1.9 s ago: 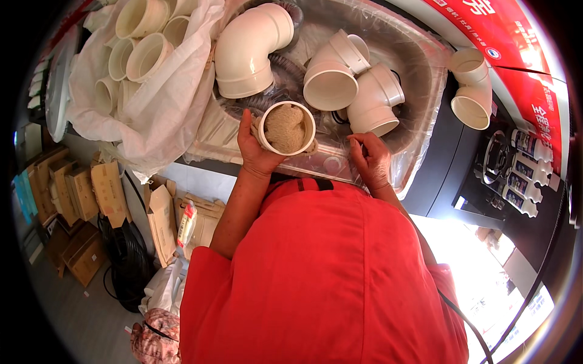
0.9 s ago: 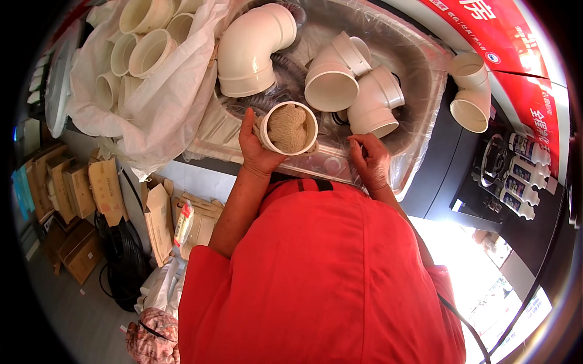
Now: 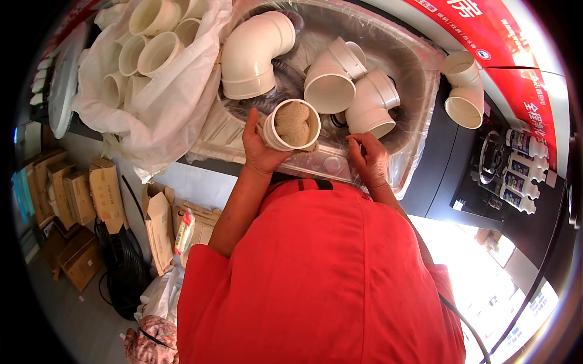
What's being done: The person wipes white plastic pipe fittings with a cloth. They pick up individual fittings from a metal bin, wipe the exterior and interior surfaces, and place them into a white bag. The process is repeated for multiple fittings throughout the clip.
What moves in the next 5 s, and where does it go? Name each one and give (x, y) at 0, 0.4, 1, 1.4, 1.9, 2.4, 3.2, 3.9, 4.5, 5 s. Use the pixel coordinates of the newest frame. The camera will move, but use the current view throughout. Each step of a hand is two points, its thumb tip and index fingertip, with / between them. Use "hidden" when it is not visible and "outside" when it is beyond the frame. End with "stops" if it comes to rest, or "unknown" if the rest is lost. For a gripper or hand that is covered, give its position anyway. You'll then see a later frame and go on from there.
small white pipe fitting: (291, 126) (315, 130) (325, 142) (331, 142) (328, 139) (329, 137) (330, 137) (328, 136) (324, 117) (318, 104)
beige cloth: (292, 125) (287, 138) (297, 132) (300, 132) (297, 130) (297, 127) (297, 130) (298, 137) (295, 129) (308, 132)
left hand: (249, 109)/(292, 103) (281, 108)/(310, 109) (306, 126)/(326, 125) (309, 132)/(321, 127) (297, 117)/(326, 121) (304, 123)/(325, 123) (315, 134)/(322, 122) (289, 117)/(323, 120) (310, 118)/(330, 117) (289, 101)/(326, 105)
right hand: (353, 142)/(353, 140) (344, 151)/(358, 104) (349, 132)/(337, 118) (349, 124)/(338, 121) (345, 137)/(342, 111) (350, 132)/(341, 111) (347, 136)/(340, 111) (347, 141)/(342, 108) (347, 128)/(354, 100) (331, 150)/(330, 136)

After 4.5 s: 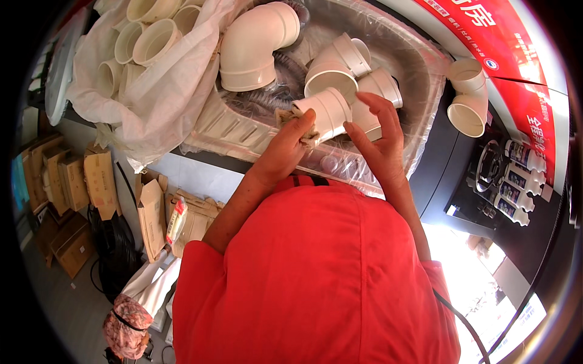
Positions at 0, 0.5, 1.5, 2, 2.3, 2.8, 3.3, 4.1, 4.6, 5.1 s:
small white pipe fitting: (323, 115) (319, 101) (325, 126) (321, 120) (288, 115) (290, 109) (284, 107) (281, 102) (278, 100) (276, 100)
beige cloth: (293, 126) (306, 130) (303, 132) (291, 117) (258, 121) (260, 117) (257, 118) (256, 114) (252, 111) (250, 110)
left hand: (309, 115)/(330, 114) (288, 96)/(327, 102) (315, 136)/(312, 111) (314, 130)/(317, 127) (296, 142)/(291, 126) (301, 139)/(296, 125) (295, 138)/(287, 124) (295, 134)/(282, 120) (291, 127)/(279, 115) (291, 126)/(277, 119)
right hand: (347, 128)/(356, 100) (329, 149)/(328, 135) (342, 151)/(343, 99) (350, 138)/(351, 115) (359, 152)/(359, 146) (358, 150)/(360, 147) (353, 153)/(354, 149) stops

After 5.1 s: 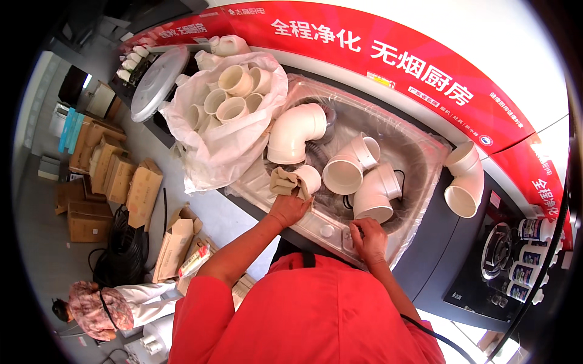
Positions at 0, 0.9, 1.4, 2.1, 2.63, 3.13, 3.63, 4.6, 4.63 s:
small white pipe fitting: (306, 179) (306, 181) (306, 184) (308, 178) (306, 177) (306, 177) (306, 177) (287, 174) (287, 173)
beige cloth: (285, 182) (285, 183) (285, 187) (287, 183) (286, 181) (285, 181) (285, 182) (269, 185) (269, 184)
left hand: (312, 202)/(304, 195) (311, 203)/(301, 204) (313, 205)/(304, 205) (313, 200)/(303, 202) (310, 201)/(301, 201) (311, 199)/(300, 202) (312, 199)/(301, 203) (299, 190)/(297, 190) (299, 190)/(297, 191)
right hand: (354, 226)/(356, 225) (355, 227)/(357, 227) (359, 229)/(362, 226) (359, 217)/(356, 217) (352, 361)/(320, 337) outside/(300, 357) (421, 198)/(434, 187) (315, 206)/(317, 206) (315, 206)/(317, 206)

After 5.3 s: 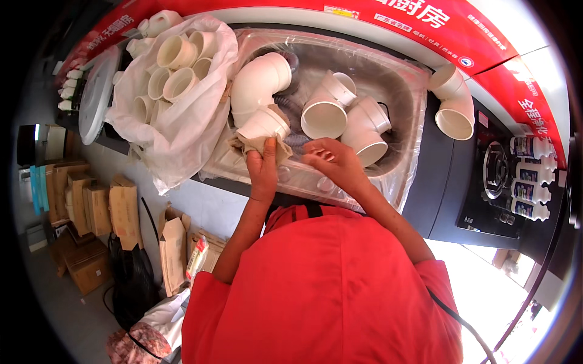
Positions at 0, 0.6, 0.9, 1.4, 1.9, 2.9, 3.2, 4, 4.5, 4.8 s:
small white pipe fitting: (264, 126) (284, 124) (289, 124) (294, 136) (311, 162) (321, 171) (317, 166) (320, 168) (321, 169) (317, 165)
beige cloth: (260, 146) (288, 149) (290, 149) (284, 151) (291, 168) (304, 176) stops
left hand: (270, 139)/(276, 137) (284, 138)/(291, 134) (286, 138)/(294, 130) (270, 135)/(284, 128) (289, 152)/(306, 150) (310, 170)/(319, 164) (301, 158)/(317, 155) (306, 164)/(319, 161) (310, 168)/(320, 162) (305, 163)/(316, 157)
right hand: (308, 159)/(311, 154) (311, 153)/(313, 162) (313, 156)/(316, 159) (364, 135)/(362, 129) (326, 181)/(326, 135) (332, 165)/(332, 141) (333, 186)/(334, 134) (331, 171)/(336, 136) (332, 170)/(335, 136) (333, 176)/(335, 133)

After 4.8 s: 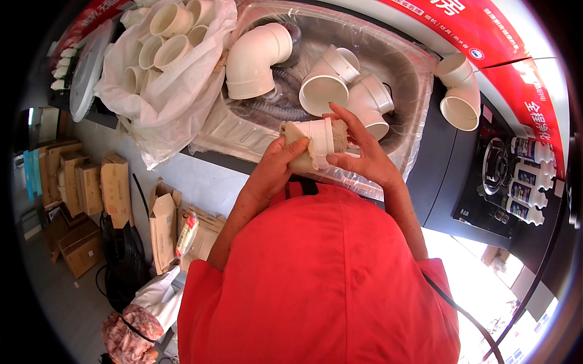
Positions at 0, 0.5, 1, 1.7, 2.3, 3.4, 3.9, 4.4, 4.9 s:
small white pipe fitting: (314, 141) (315, 142) (318, 142) (323, 145) (291, 115) (292, 113) (292, 113) (294, 111) (307, 115)
beige cloth: (297, 147) (297, 148) (301, 149) (305, 151) (269, 122) (270, 121) (270, 121) (274, 122) (289, 127)
left hand: (301, 138)/(314, 133) (305, 142)/(314, 135) (310, 144)/(317, 136) (320, 157)/(321, 143) (300, 138)/(291, 140) (301, 136)/(292, 134) (301, 134)/(292, 133) (303, 130)/(299, 134) (315, 132)/(314, 129)
right hand: (331, 154)/(336, 108) (330, 149)/(333, 112) (333, 146)/(336, 111) (339, 136)/(337, 117) (331, 141)/(328, 134) (330, 144)/(328, 137) (330, 143)/(328, 137) (314, 145)/(316, 134) (319, 141)/(321, 144)

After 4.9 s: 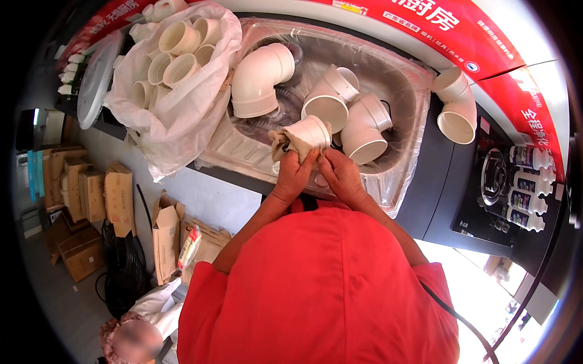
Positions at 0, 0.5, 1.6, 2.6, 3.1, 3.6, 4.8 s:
small white pipe fitting: (309, 134) (305, 142) (318, 160) (324, 161) (318, 158) (323, 160) (325, 155)
beige cloth: (291, 145) (295, 153) (304, 167) (309, 167) (306, 165) (308, 167) (306, 163)
left hand: (316, 150)/(316, 147) (297, 142)/(306, 136) (315, 165)/(321, 155) (325, 177)/(328, 160) (320, 168)/(322, 154) (325, 174)/(325, 157) (319, 169)/(321, 152)
right hand: (320, 158)/(322, 161) (335, 170)/(347, 120) (337, 165)/(333, 137) (340, 169)/(334, 140) (343, 171)/(339, 137) (343, 161)/(338, 137) (347, 159)/(343, 129)

